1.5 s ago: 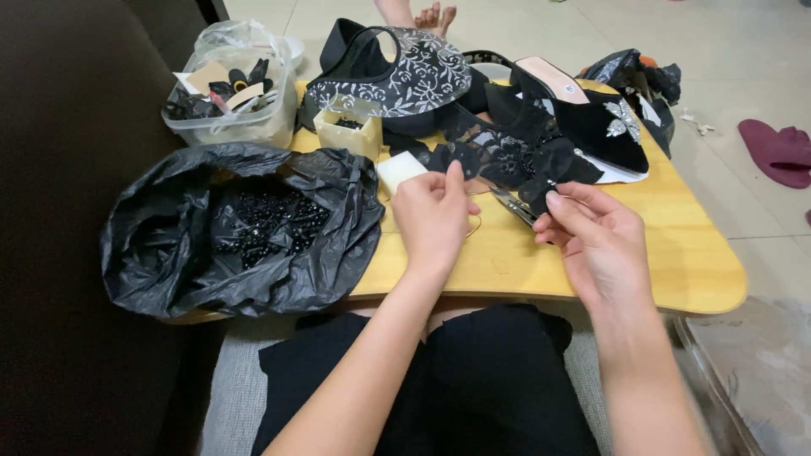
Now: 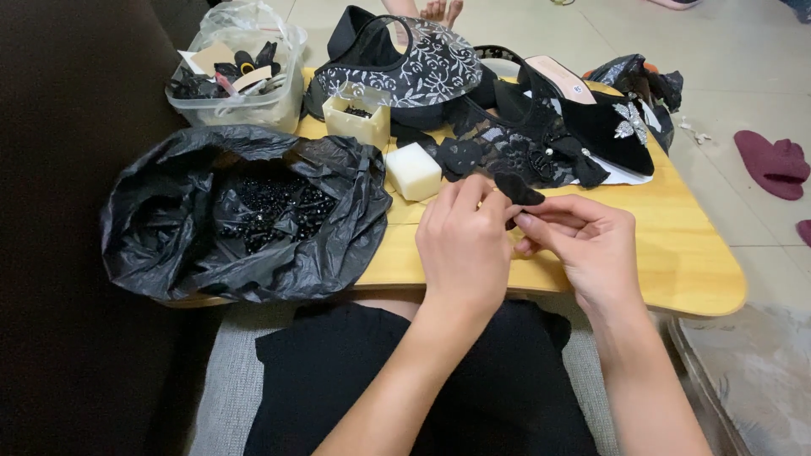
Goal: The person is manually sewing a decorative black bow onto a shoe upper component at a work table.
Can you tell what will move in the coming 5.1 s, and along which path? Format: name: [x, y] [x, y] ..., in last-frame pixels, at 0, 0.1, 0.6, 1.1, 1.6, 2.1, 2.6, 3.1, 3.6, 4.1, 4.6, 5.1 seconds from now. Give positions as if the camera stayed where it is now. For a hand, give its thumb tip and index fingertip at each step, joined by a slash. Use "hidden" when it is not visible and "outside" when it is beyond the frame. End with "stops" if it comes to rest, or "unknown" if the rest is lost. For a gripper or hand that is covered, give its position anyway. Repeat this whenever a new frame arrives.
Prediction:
black fabric bow with a small pearl: [517, 196] [517, 197] [512, 210] [468, 208] [466, 209] [465, 209] [465, 209] [465, 209] [465, 209] [465, 209] [465, 209] hidden
black petal-shaped fabric piece: hidden hidden hidden [457, 157] [493, 154] [471, 170] [488, 175] [457, 206] [461, 210] [510, 220] [488, 234] [453, 244]
left hand: [516, 204]/[505, 208] [508, 196]/[499, 204] [469, 174]/[461, 197] [464, 210]/[448, 200] [463, 217]/[444, 189] [460, 172]/[469, 195] [325, 173]/[326, 110] [448, 183]/[440, 186] [446, 199]/[458, 191] [483, 185]/[481, 183] [305, 219]/[305, 216] [400, 282]/[427, 233]
right hand: [523, 222]/[531, 205] [523, 221]/[531, 204] [525, 218]/[535, 204] [477, 173]/[458, 158] [509, 159]/[510, 146] [503, 200]/[492, 182] [500, 199]/[496, 181] [469, 208]/[462, 174] [479, 203]/[471, 186] [516, 201]/[514, 203] [495, 209]/[493, 219] [450, 219]/[446, 208]

